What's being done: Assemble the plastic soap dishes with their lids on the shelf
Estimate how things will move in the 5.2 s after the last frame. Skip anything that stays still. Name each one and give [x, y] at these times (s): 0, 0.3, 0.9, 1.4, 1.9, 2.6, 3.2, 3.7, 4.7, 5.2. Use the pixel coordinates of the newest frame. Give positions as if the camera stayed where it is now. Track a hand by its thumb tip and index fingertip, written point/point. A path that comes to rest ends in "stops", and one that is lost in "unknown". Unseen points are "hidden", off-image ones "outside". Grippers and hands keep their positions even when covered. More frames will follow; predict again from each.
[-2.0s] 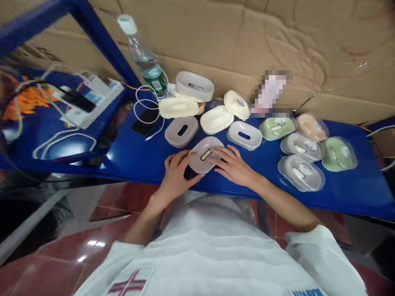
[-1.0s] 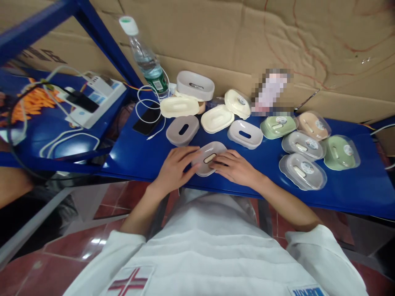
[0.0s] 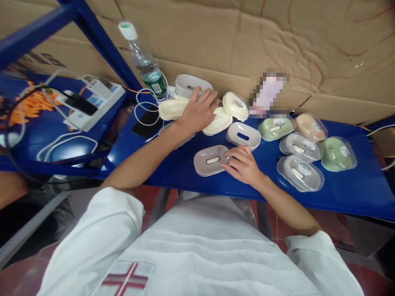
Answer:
grey slotted soap dish: [212, 160] [212, 160] [212, 160] [212, 162] [208, 163] [211, 169] [277, 185] [284, 168] [290, 171] [290, 171]
grey slotted soap dish: [243, 136] [243, 136] [243, 136] [243, 136] [243, 136] [243, 136] [243, 136] [243, 136] [249, 146] [251, 144]
cream soap dish tray: [236, 107] [236, 107] [236, 107] [236, 107] [236, 107] [236, 107] [236, 107] [236, 107] [237, 122] [233, 119]
cream soap dish tray: [218, 122] [218, 122] [213, 136] [206, 138] stops
clear lid with sticker: hidden hidden [219, 122] [212, 158] [208, 160] [212, 167] [277, 183] [284, 166] [291, 169] [291, 169]
clear lid with sticker: [237, 104] [237, 104] [237, 104] [237, 104] [237, 104] [237, 104] [237, 104] [237, 104] [238, 121] [233, 117]
left hand: [216, 116]/[223, 102] [219, 109]/[227, 102] [203, 133]/[220, 123] [213, 175]/[222, 165] [201, 178]/[205, 166] [203, 182]/[206, 164] [221, 164]/[231, 153] [227, 153]/[238, 148] [234, 131]/[237, 116] [232, 131]/[231, 112]
right hand: [222, 165]/[227, 169] [235, 148]/[231, 146] [240, 140]/[245, 124] [225, 163]/[217, 153] [222, 173]/[206, 169] [218, 182]/[205, 166] [279, 199]/[285, 181] [277, 178]/[277, 161] [235, 154]/[231, 147] [236, 152]/[232, 146]

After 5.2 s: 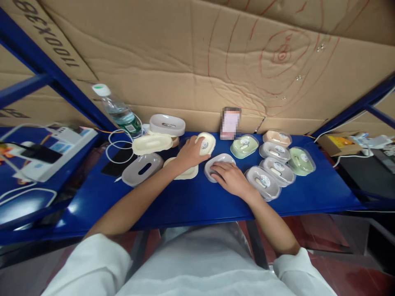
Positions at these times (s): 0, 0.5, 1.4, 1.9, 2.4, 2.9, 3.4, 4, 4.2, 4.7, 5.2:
grey slotted soap dish: [220, 167] [219, 167] [219, 165] [194, 201] [185, 202] [179, 203] [178, 202] [186, 200] [188, 199] [185, 196] [185, 199]
cream soap dish tray: [206, 145] [208, 146] [194, 194] [191, 218] hidden hidden hidden hidden hidden hidden hidden
clear lid with sticker: [204, 144] [201, 145] [193, 147] [193, 147] [193, 147] [193, 147] [193, 147] [215, 171] [197, 194] [190, 192] [193, 194]
left hand: [208, 155]/[204, 139] [195, 148]/[197, 135] [170, 214]/[183, 203] [189, 226]/[188, 208] [186, 220]/[183, 206] [182, 222]/[185, 210] [182, 218]/[181, 208] [184, 215]/[181, 186] [189, 211]/[184, 179] [187, 209]/[182, 178] [129, 192]/[154, 196]
right hand: [212, 175]/[209, 169] [212, 174]/[209, 168] [217, 170]/[216, 161] [197, 224]/[187, 213] [202, 212]/[189, 209] [204, 209]/[192, 208] [205, 160]/[198, 150] [226, 183]/[224, 172] [217, 205]/[212, 197] [203, 208]/[191, 193] [205, 208]/[199, 191]

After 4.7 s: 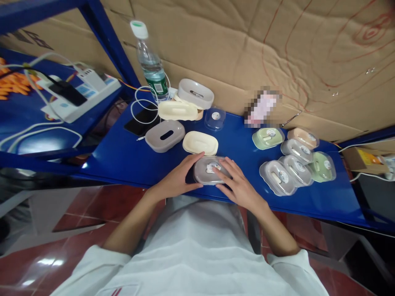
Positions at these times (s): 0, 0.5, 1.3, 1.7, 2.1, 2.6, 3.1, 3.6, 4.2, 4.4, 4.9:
grey slotted soap dish: [212, 171] [213, 173] [301, 206] [339, 220] [331, 207] [327, 200] stops
grey slotted soap dish: [165, 136] [165, 136] [165, 136] [165, 136] [168, 135] [159, 150] [182, 164] [195, 167] [184, 155] [192, 152] [208, 163]
cream soap dish tray: [200, 144] [200, 144] [200, 144] [200, 144] [200, 144] [200, 144] [200, 144] [214, 148] [224, 155] [209, 162] [206, 164]
clear lid with sticker: [212, 169] [216, 171] [301, 203] [340, 218] [333, 205] [328, 198] stops
left hand: [203, 184]/[204, 153] [160, 152]/[180, 164] [182, 166]/[187, 165] [161, 152]/[164, 155] [170, 146]/[169, 140] [157, 164]/[157, 159] [172, 177]/[175, 175] [185, 180]/[189, 178] [178, 167]/[177, 160] [183, 165]/[181, 158] [196, 178]/[200, 170]

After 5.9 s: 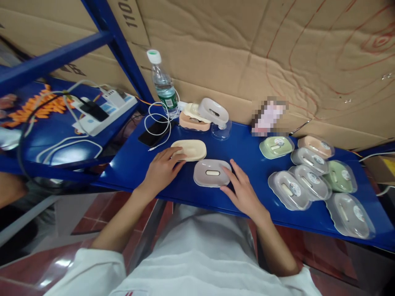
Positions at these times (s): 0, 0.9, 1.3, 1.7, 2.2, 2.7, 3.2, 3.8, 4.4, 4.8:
grey slotted soap dish: [212, 173] [211, 174] [213, 177] [211, 178] [214, 180] [214, 179] [215, 179] [220, 163] [191, 155] [191, 155]
grey slotted soap dish: [214, 113] [214, 113] [214, 113] [214, 113] [214, 113] [214, 113] [214, 113] [214, 113] [218, 137] [232, 160]
cream soap dish tray: [189, 150] [188, 151] [188, 151] [188, 151] [188, 151] [188, 151] [188, 151] [187, 150] [203, 190] [210, 183]
clear lid with sticker: [221, 130] [228, 143] [215, 173] [212, 177] [214, 179] [214, 177] [215, 177] [220, 161] [192, 152] [192, 152]
left hand: [185, 161]/[187, 156] [202, 186]/[207, 178] [202, 187]/[202, 163] [203, 189]/[204, 164] [203, 191]/[205, 166] [202, 190]/[205, 166] [203, 190]/[205, 166] [185, 167]/[188, 160] [192, 202]/[196, 200] [201, 194]/[204, 188]
right hand: [223, 186]/[221, 167] [224, 149]/[226, 137] [221, 188]/[213, 172] [216, 192]/[206, 181] [232, 172]/[227, 154] [259, 139]/[258, 134] [241, 168]/[236, 155] [227, 176]/[220, 159] [217, 151]/[214, 136] [229, 169]/[225, 160]

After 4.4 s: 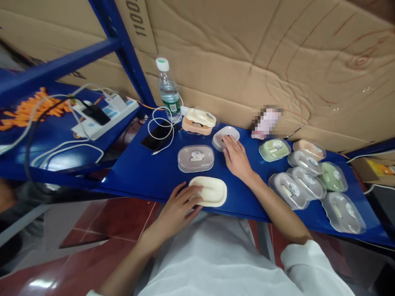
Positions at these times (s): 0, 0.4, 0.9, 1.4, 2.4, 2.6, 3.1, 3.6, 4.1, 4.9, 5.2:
grey slotted soap dish: [196, 159] [196, 159] [196, 159] [196, 159] [196, 159] [196, 159] [196, 159] [196, 159] [196, 159] [171, 154] [167, 154]
grey slotted soap dish: [225, 138] [237, 160] [232, 175] [226, 175] [232, 173] [232, 173] [228, 176] [228, 176] [243, 165] [245, 147] [245, 147]
peach slotted soap dish: [197, 126] [197, 126] [197, 126] [197, 126] [197, 126] [197, 126] [197, 126] [197, 126] [197, 126] [202, 130] [211, 169]
cream soap dish tray: [207, 191] [214, 183] [218, 186] [217, 184] hidden hidden hidden hidden hidden hidden hidden
clear lid with sticker: [196, 156] [196, 156] [196, 156] [196, 156] [196, 156] [196, 156] [196, 156] [196, 156] [196, 156] [171, 152] [168, 151]
clear lid with sticker: [204, 115] [204, 115] [204, 115] [204, 115] [224, 129] [230, 166] [227, 174] [228, 173] [243, 162] [246, 145] [246, 145]
left hand: [197, 202]/[201, 201] [205, 194]/[208, 188] [216, 189]/[220, 178] [210, 185]/[215, 180] [208, 138]/[219, 128] [212, 179]/[228, 170] [216, 189]/[224, 180] [217, 187]/[223, 173] [217, 187]/[218, 167] [185, 171]/[182, 158] [193, 177]/[195, 163]
right hand: [221, 152]/[217, 138] [232, 169]/[228, 161] [230, 192]/[220, 179] [230, 192]/[214, 183] [229, 188]/[237, 170] [234, 185]/[254, 166] [232, 189]/[235, 172] [235, 189]/[237, 174] [244, 179]/[250, 164] [204, 143]/[203, 137] [214, 177]/[209, 167]

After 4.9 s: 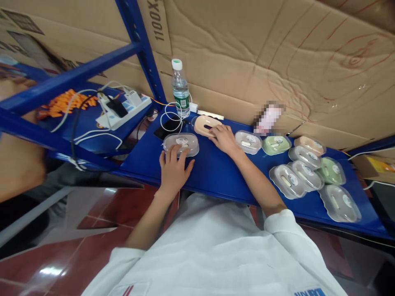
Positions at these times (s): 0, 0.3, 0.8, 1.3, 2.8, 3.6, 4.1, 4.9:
peach slotted soap dish: [208, 126] [216, 160] [216, 167] [208, 161] [221, 161] [224, 164] [224, 164] [226, 166]
cream soap dish tray: [211, 114] [211, 114] [209, 117] [230, 158] [223, 162] hidden hidden hidden
clear lid with sticker: [192, 125] [192, 125] [192, 125] [192, 125] [192, 125] [192, 125] [225, 149] [228, 163]
left hand: [193, 160]/[190, 150] [200, 166]/[202, 153] [214, 178]/[215, 170] [203, 176]/[209, 167] [212, 172]/[213, 169] [210, 144]/[215, 136] [228, 152]/[227, 138] [230, 179]/[236, 165]
right hand: [210, 138]/[209, 133] [219, 166]/[214, 158] [210, 125]/[210, 118] [224, 169]/[221, 167] [235, 180]/[237, 162] [235, 180]/[231, 168] [235, 180]/[240, 161] [237, 179]/[236, 163]

